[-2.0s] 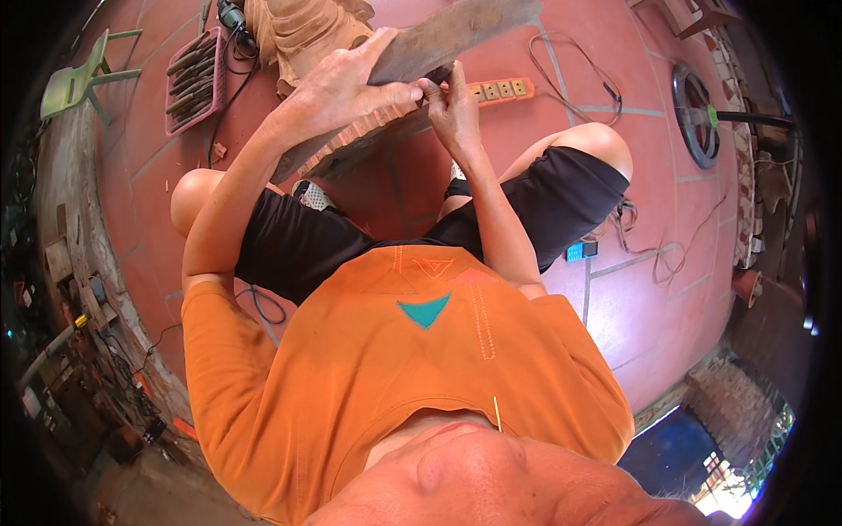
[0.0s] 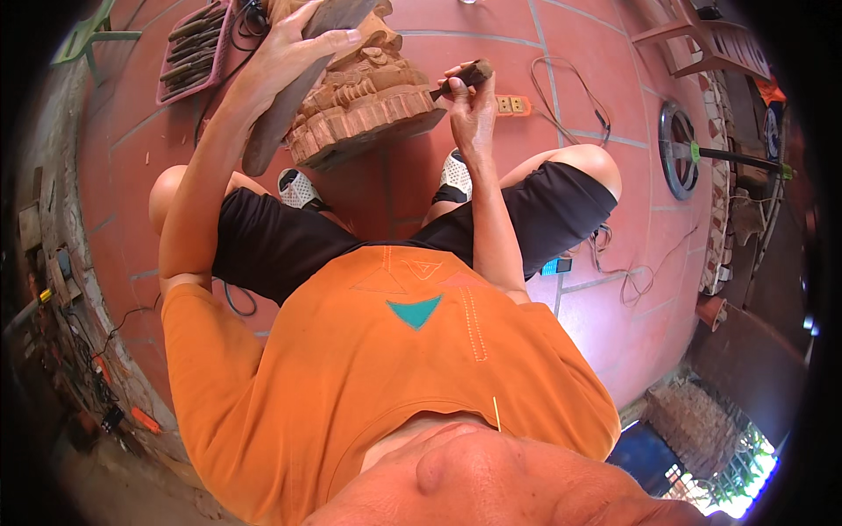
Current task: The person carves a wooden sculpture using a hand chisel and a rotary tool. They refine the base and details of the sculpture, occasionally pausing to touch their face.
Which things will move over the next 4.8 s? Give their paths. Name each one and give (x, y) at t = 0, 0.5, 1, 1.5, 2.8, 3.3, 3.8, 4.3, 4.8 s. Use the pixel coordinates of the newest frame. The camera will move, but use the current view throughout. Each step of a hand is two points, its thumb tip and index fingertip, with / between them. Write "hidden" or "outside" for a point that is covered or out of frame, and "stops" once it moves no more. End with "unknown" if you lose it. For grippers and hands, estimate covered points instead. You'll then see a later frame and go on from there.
long flat wooden mallet: (313, 55) (318, 57) (313, 58) (320, 57) (345, 54) (367, 84) (363, 74) (367, 75) (361, 87)
dark-handled carving chisel: (462, 80) (446, 75) (435, 83) (407, 83) (419, 88) (413, 100) (433, 90) (414, 92) (423, 98)
left hand: (351, 38)/(344, 18) (368, 37)/(362, 6) (363, 36)/(356, 4) (367, 43)/(364, 12) (383, 63)/(374, 11) (389, 110)/(402, 46) (381, 99)/(393, 38) (388, 99)/(398, 35) (385, 103)/(400, 44)
right hand: (452, 77)/(462, 68) (435, 75)/(444, 65) (429, 77)/(438, 64) (392, 89)/(406, 76) (403, 92)/(417, 81) (399, 96)/(418, 78) (423, 83)/(437, 72) (400, 94)/(415, 83) (420, 84)/(437, 70)

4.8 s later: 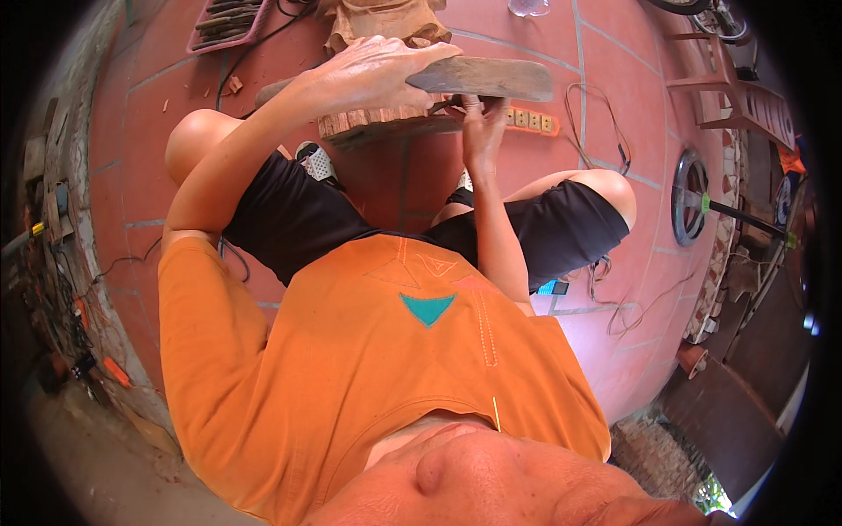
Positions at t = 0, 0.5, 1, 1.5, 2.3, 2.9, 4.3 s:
long flat wooden mallet: (410, 78) (411, 46) (420, 57) (409, 55) (370, 26) (403, 43) (311, 26)
dark-handled carving chisel: (463, 103) (476, 91) (460, 84) (457, 83) (467, 82) (454, 73) (472, 93)
left hand: (431, 99)/(458, 44) (428, 75)/(440, 11) (433, 83)/(460, 25) (420, 79)/(446, 25) (424, 38)/outside (418, 68)/(433, 15) outside
right hand: (464, 88)/(483, 78) (470, 85)/(486, 78) (447, 79)/(466, 72) (448, 78)/(465, 72) (456, 76)/(472, 69) (433, 74)/(454, 69) (465, 87)/(473, 81)

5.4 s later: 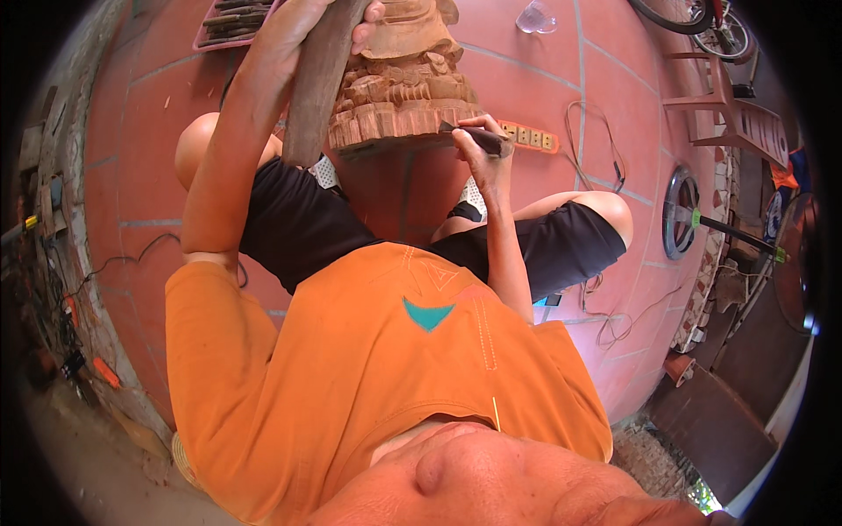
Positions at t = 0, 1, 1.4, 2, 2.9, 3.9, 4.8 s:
long flat wooden mallet: (333, 33) (341, 48) (343, 48) (388, 16) outside outside (220, 30)
dark-handled carving chisel: (475, 137) (461, 129) (458, 123) (446, 114) (441, 107) (443, 97) (432, 99)
left hand: outside outside/(389, 5) outside/(392, 9) (413, 15)/(404, 23) (437, 16)/outside (321, 28)/outside (237, 44)/(226, 37)
right hand: (459, 133)/(460, 131) (443, 124)/(447, 123) (442, 117)/(444, 119) (433, 110)/(437, 110) (425, 106)/(436, 105) (428, 92)/(425, 96) (415, 97)/(416, 95)

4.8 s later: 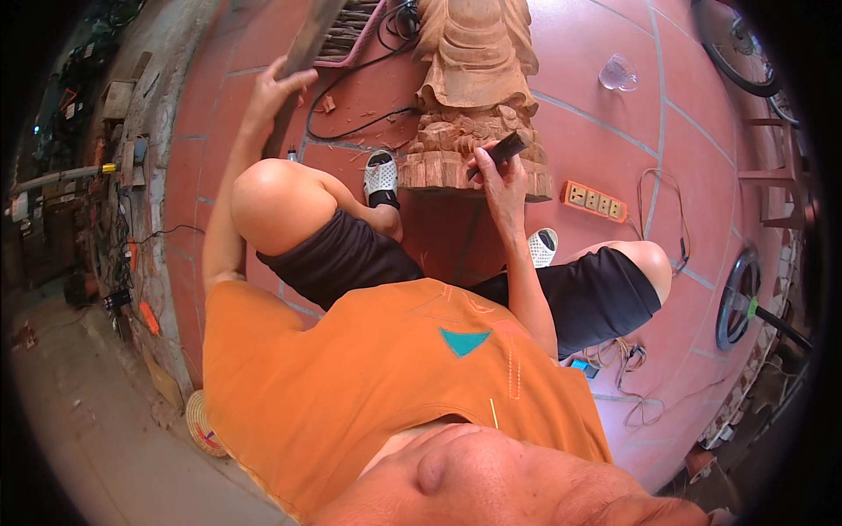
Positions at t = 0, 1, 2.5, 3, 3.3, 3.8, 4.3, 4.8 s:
long flat wooden mallet: (297, 63) (349, 170) stops
dark-handled carving chisel: (496, 155) (511, 159) (393, 75) (408, 81) (415, 78) (417, 79) (415, 79) (422, 76)
left hand: (317, 74)/(309, 64) (346, 190)/(341, 183) (397, 87)/(401, 72) (408, 86)/(413, 75) (415, 82)/(420, 73) stops
right hand: (479, 151)/(482, 148) (489, 157)/(494, 151) (494, 137)/(504, 126) (500, 143)/(505, 137) (499, 143)/(505, 139) unknown

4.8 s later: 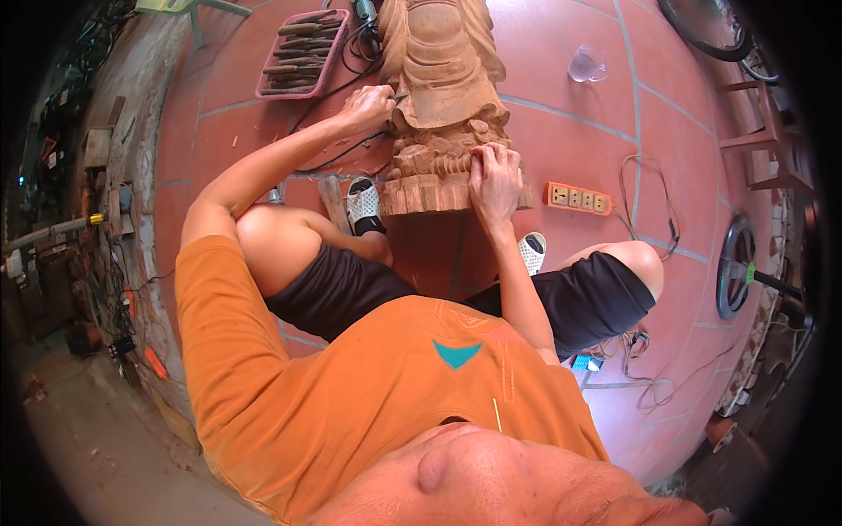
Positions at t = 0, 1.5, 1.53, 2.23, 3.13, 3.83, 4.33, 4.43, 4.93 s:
dark-handled carving chisel: (391, 99) hidden hidden hidden (389, 99) (393, 89) (391, 85) stops
left hand: (389, 101)/(388, 97) (379, 88)/(378, 90) (382, 90)/(382, 92) (375, 83)/(374, 78) (388, 107)/(386, 93) (389, 98)/(389, 90) (390, 93)/(388, 82) stops
right hand: (475, 158)/(479, 153) (452, 148)/(463, 139) (454, 147)/(464, 139) (453, 142)/(462, 135) (474, 159)/(479, 154) stops

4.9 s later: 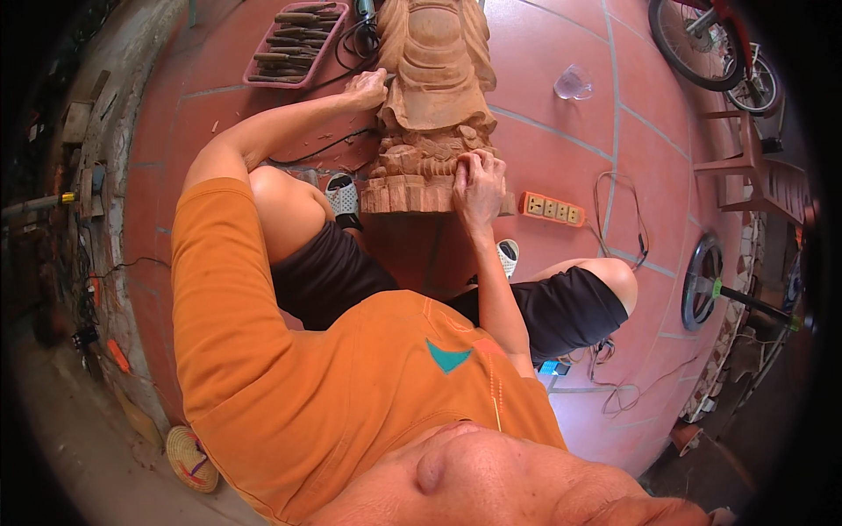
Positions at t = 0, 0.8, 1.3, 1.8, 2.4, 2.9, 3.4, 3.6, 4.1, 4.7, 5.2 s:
dark-handled carving chisel: (383, 80) (382, 90) (384, 69) (379, 65) (387, 57) (385, 49) (389, 53) (387, 59) (384, 52) (382, 63) (380, 72)
left hand: (382, 88)/(380, 78) (379, 97)/(382, 86) (390, 72)/(383, 72) (385, 60)/(384, 64) (390, 57)/(387, 57) (386, 49)/(384, 46) (388, 54)/(385, 54) (385, 62)/(382, 64) (385, 55)/(384, 51) (381, 66)/(381, 61) (380, 75)/(380, 71)

